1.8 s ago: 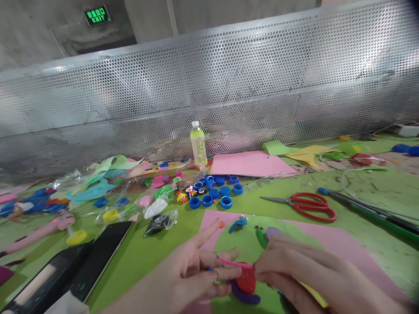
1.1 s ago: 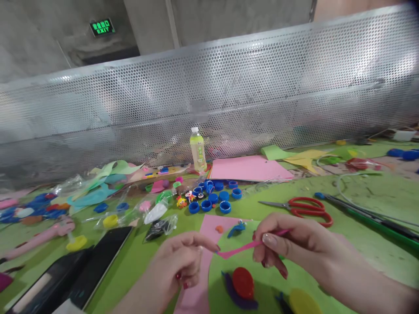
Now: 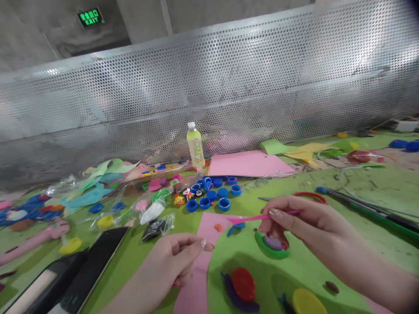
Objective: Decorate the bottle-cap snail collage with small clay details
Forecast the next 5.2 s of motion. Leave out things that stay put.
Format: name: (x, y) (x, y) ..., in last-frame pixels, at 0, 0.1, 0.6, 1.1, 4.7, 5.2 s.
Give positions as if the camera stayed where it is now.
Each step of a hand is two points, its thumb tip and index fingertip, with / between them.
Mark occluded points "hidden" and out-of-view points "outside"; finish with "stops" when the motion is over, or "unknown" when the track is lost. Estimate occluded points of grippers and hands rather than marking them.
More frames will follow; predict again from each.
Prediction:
pink plastic clay sculpting tool: (262, 217) (265, 214) (264, 218) (256, 234) hidden (253, 241)
left hand: (211, 240)/(206, 257) (211, 242)/(202, 258) (214, 237)/(207, 259) (208, 232)/(211, 246) unknown
right hand: (268, 209)/(267, 227) (270, 206)/(268, 223) (269, 211)/(265, 227) (259, 229)/(255, 243) unknown

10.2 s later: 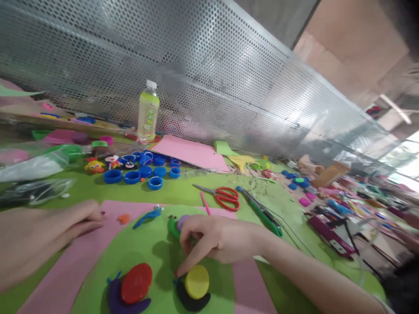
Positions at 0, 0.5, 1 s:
right hand: (195, 243)/(177, 275) (198, 223)/(180, 238) (215, 189)/(206, 189)

